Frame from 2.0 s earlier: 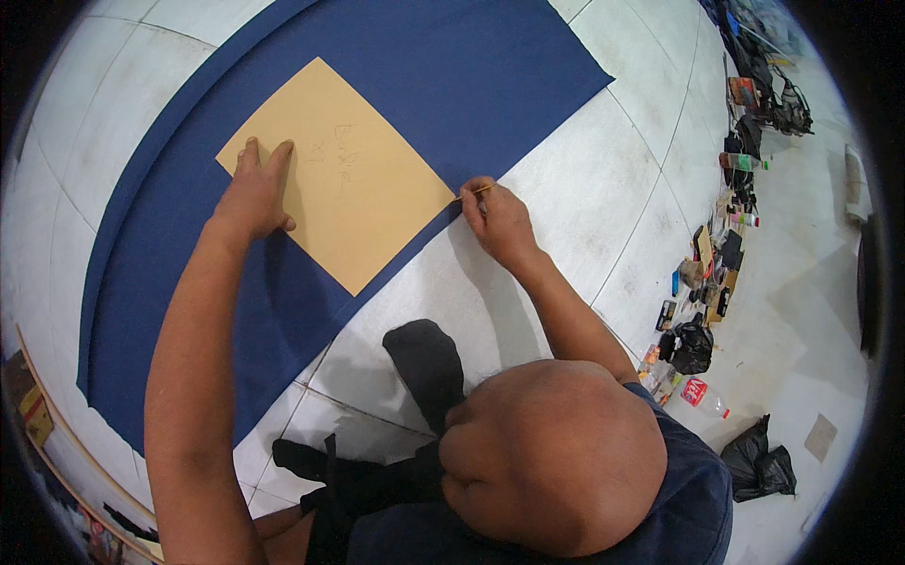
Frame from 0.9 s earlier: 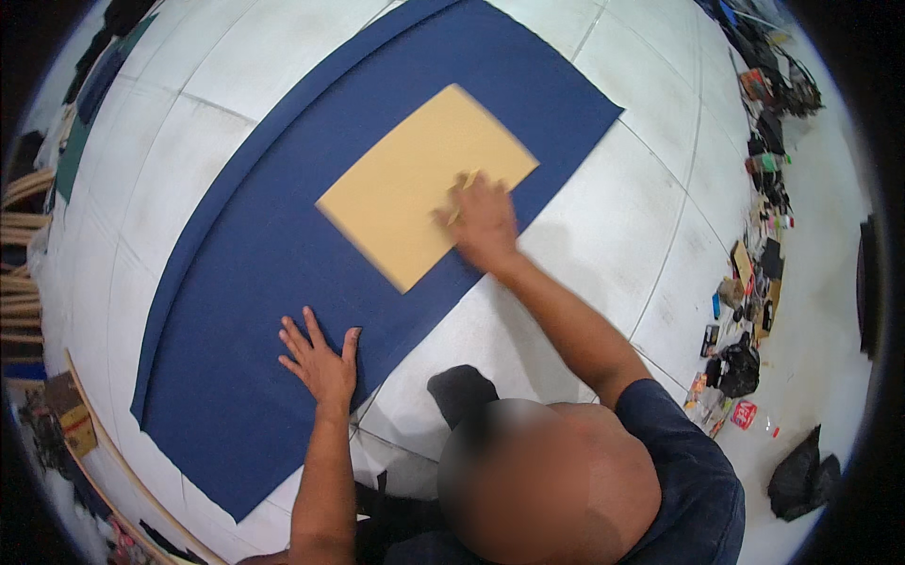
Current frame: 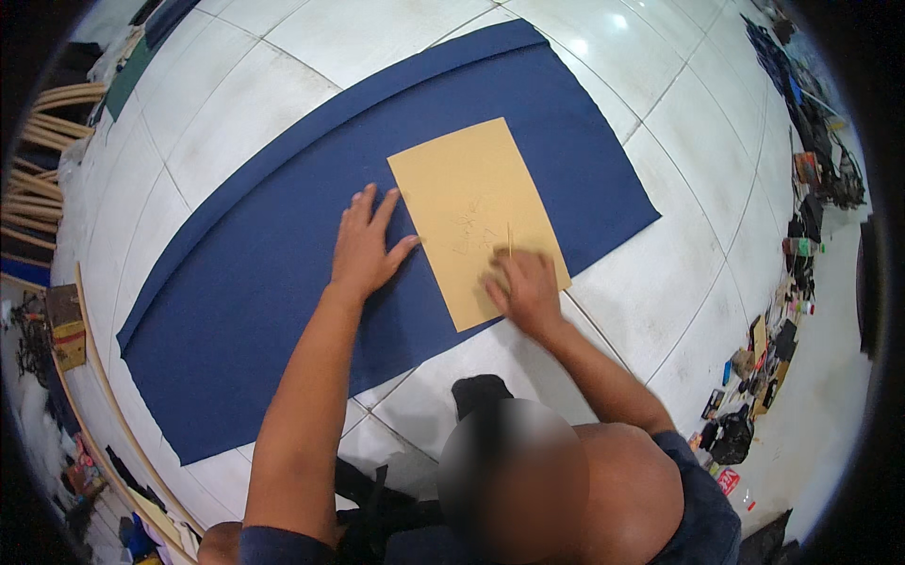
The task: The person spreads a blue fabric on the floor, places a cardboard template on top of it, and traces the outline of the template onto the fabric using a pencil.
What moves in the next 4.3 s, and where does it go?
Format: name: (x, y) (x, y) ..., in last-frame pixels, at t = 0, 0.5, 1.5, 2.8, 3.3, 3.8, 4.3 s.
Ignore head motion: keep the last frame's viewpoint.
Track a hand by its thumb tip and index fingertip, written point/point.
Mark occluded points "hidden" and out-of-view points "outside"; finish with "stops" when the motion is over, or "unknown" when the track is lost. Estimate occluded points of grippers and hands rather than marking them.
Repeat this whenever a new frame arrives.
thin yellow pencil: (509, 246) (499, 279) (502, 284) (506, 283) (509, 278) (454, 122) (392, 150)
left hand: (410, 240)/(390, 194) (411, 236)/(387, 190) (403, 226)/(377, 178) (405, 232)/(394, 180) (436, 247)/(431, 171) (440, 248)/(438, 175) (445, 251)/(434, 190)
right hand: (491, 286)/(497, 263) (484, 307)/(492, 279) (484, 311)/(491, 282) (484, 312)/(492, 287) (486, 312)/(495, 278) (437, 124)/(434, 124) (376, 155)/(380, 153)

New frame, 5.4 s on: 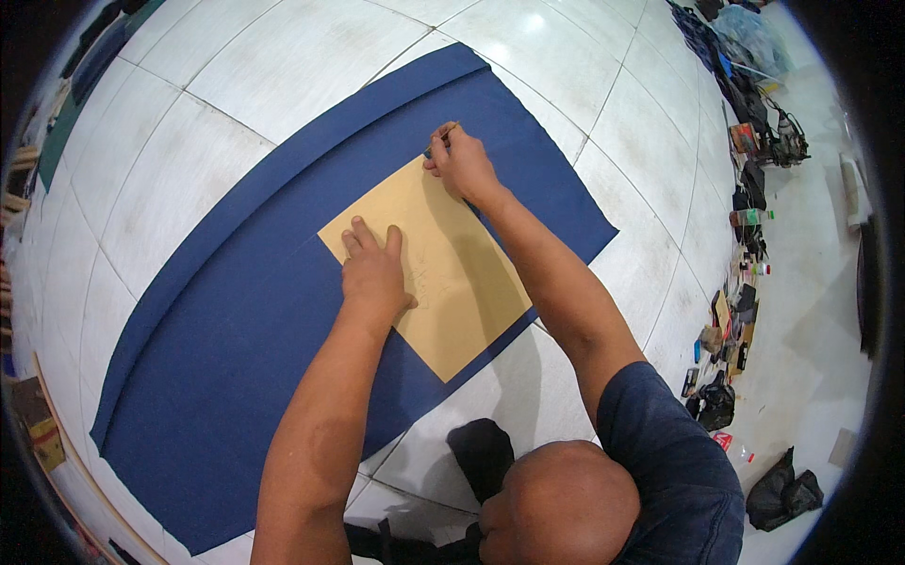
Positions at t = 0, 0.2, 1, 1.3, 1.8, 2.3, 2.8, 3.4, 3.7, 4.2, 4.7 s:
tan cardboard template: (434, 264) (434, 264) (434, 264) (434, 264) (434, 264) (434, 264) (434, 264) (434, 264) (434, 264) (314, 285) (360, 269)
thin yellow pencil: (441, 138) (441, 140) (541, 294) (545, 304) (545, 307) (505, 342) (461, 379) (517, 317) (568, 285) (489, 333) (513, 336)
left hand: (409, 305)/(390, 228) (409, 305)/(393, 224) (396, 305)/(388, 219) (395, 304)/(387, 219) (393, 305)/(387, 220) (396, 300)/(391, 217) (396, 300)/(392, 217) (393, 302)/(389, 218) (395, 299)/(384, 220) (294, 336)/(244, 320) (371, 338)/(323, 330)
right hand: (432, 140)/(436, 143) (433, 142)/(435, 144) (532, 290)/(532, 286) (537, 305)/(537, 298) (535, 308)/(540, 300) (458, 375)/(458, 365) (460, 387)/(458, 381) (510, 329)/(512, 318) (557, 289)/(556, 285) (478, 348)/(480, 332) (498, 348)/(498, 332)

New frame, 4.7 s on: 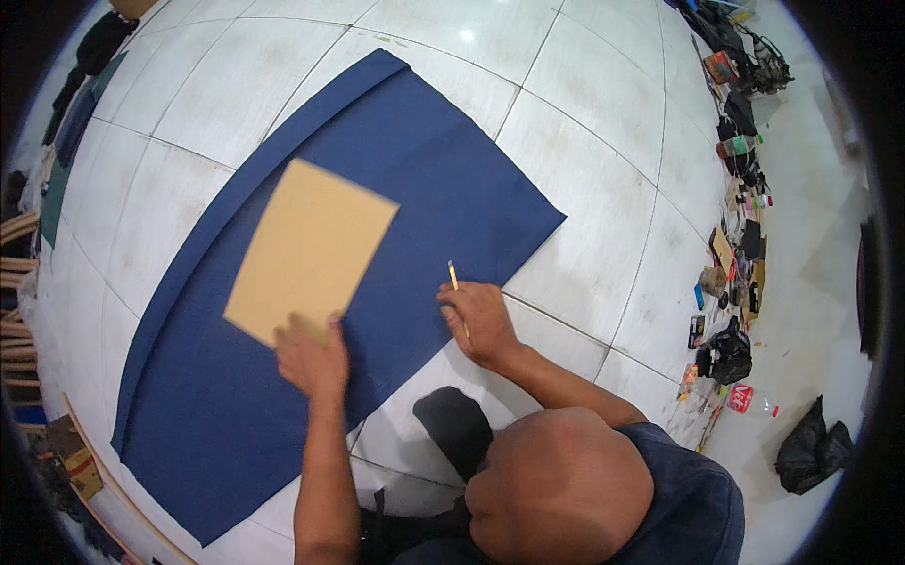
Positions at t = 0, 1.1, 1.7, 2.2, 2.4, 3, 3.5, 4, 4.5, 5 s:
tan cardboard template: (307, 257) (451, 198) stops
thin yellow pencil: (458, 298) (510, 225) (515, 275) (511, 279) (513, 277) (516, 275) (515, 274) (514, 273) (515, 277) (458, 154)
left hand: (331, 319)/(291, 319) (402, 225)/(368, 186) (397, 222)/(366, 183) unknown
right hand: (443, 312)/(442, 296) (480, 250)/(496, 227) (483, 290)/(501, 274) (480, 291)/(499, 277) (480, 291)/(500, 278) (485, 293)/(502, 278) (484, 294)/(502, 279) (483, 292)/(501, 274) (483, 292)/(502, 276) (455, 160)/(449, 153)

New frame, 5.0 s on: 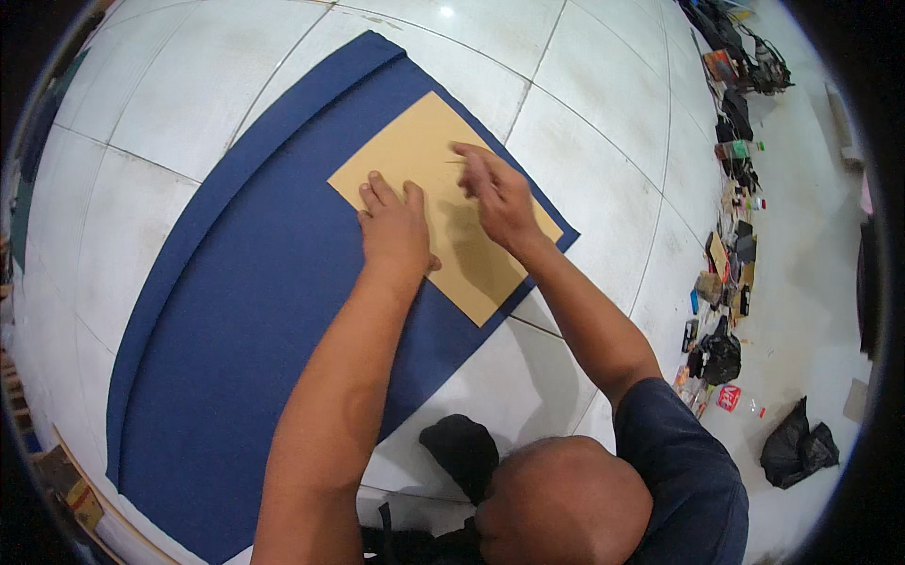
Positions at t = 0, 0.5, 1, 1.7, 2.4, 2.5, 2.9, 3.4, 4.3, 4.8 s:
thin yellow pencil: (461, 162) (346, 155) (418, 100) (445, 84) (540, 193) (555, 214) (573, 240) (574, 242) (500, 306) (491, 315)
left hand: (427, 264)/(401, 183) (428, 262)/(402, 186) (430, 268)/(401, 187) (430, 267)/(422, 183) (422, 269)/(416, 179) stops
right hand: (459, 170)/(449, 159) (333, 164)/(338, 161) (407, 103)/(414, 103) (441, 78)/(444, 84) (531, 189)/(535, 189) (547, 209)/(549, 211) (568, 232)/(564, 234) (571, 235)/(566, 237) (498, 315)/(503, 304) (489, 319)/(494, 312)

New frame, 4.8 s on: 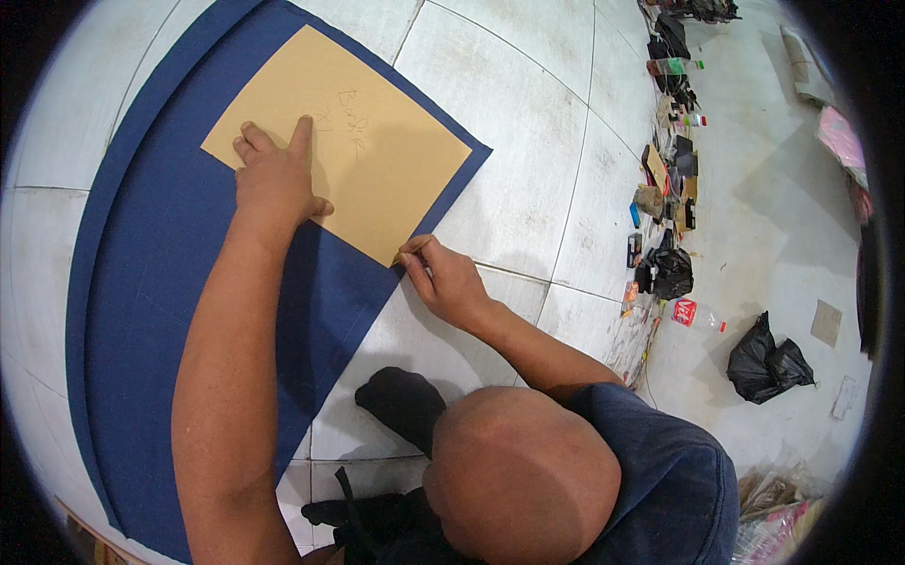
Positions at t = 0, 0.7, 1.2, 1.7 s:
tan cardboard template: (341, 141) (341, 141) (211, 236) (267, 272)
thin yellow pencil: (406, 254) (486, 147) (336, 281) hidden
left hand: (314, 213)/(302, 116) (314, 214)/(301, 117) (225, 310)/(168, 282) (251, 398)/(192, 393)
right hand: (404, 259)/(410, 250) (486, 147)/(487, 148) (349, 287)/(337, 269) (320, 278)/(329, 207)

